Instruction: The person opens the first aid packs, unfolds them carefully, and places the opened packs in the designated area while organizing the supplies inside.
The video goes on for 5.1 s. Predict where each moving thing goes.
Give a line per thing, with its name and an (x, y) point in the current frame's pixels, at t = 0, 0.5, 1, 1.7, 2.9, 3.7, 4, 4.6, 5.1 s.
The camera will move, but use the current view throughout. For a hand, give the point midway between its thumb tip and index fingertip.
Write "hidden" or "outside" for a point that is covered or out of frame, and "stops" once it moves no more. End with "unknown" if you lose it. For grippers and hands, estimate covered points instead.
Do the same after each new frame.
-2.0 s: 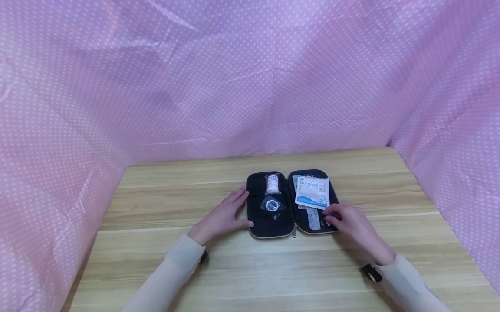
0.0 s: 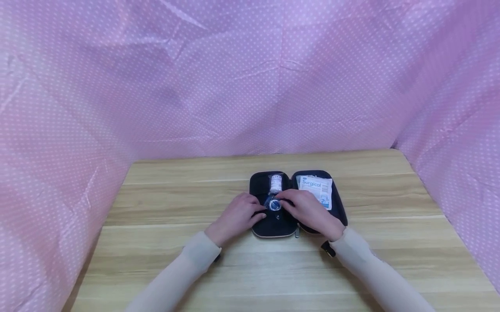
tape roll in clear wrapper: (275, 205) (274, 204) (275, 206) (278, 202) (279, 212) (280, 219) stops
right hand: (276, 202) (268, 203) (271, 201) (277, 199) (280, 208) (286, 211) (286, 206) (283, 182) (275, 176)

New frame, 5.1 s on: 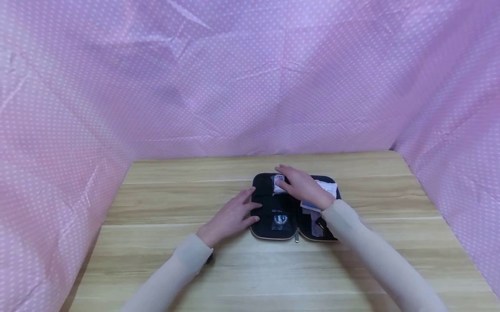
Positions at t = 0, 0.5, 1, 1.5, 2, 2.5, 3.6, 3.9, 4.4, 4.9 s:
wrapped white bandage roll: (279, 184) (279, 184) (281, 183) (272, 191) (268, 197) (266, 201) (265, 216) (266, 219) stops
right hand: (275, 176) (275, 179) (275, 179) (269, 185) (265, 192) (262, 199) (261, 205) (261, 208) (261, 207) (275, 198)

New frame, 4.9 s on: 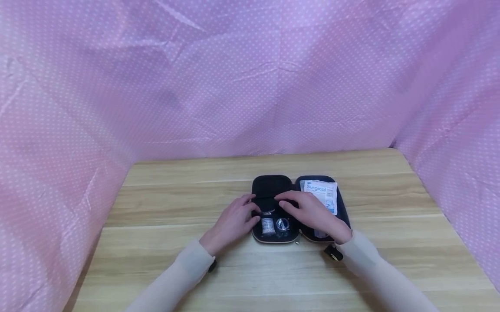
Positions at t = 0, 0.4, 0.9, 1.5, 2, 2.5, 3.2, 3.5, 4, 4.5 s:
white and blue surgical dressing packet: (321, 196) (321, 196) (321, 196) (320, 197) (320, 196) (319, 189) (292, 200) (281, 207) (275, 207) (273, 204)
left hand: (258, 217) (259, 209) (262, 197) (269, 192) (265, 194) stops
right hand: (276, 202) (299, 198) (316, 198) (314, 201) (316, 203) (320, 195) (297, 205) (284, 213) (275, 214) (271, 211)

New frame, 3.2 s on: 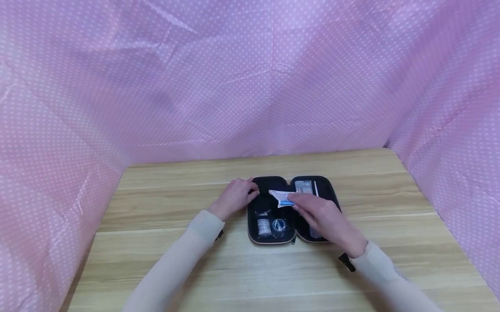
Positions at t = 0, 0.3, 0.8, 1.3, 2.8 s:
white and blue surgical dressing packet: (285, 198) (274, 206) (269, 207) (268, 204) (267, 196)
right hand: (291, 205) (278, 213) (269, 214) (266, 212) (268, 206)

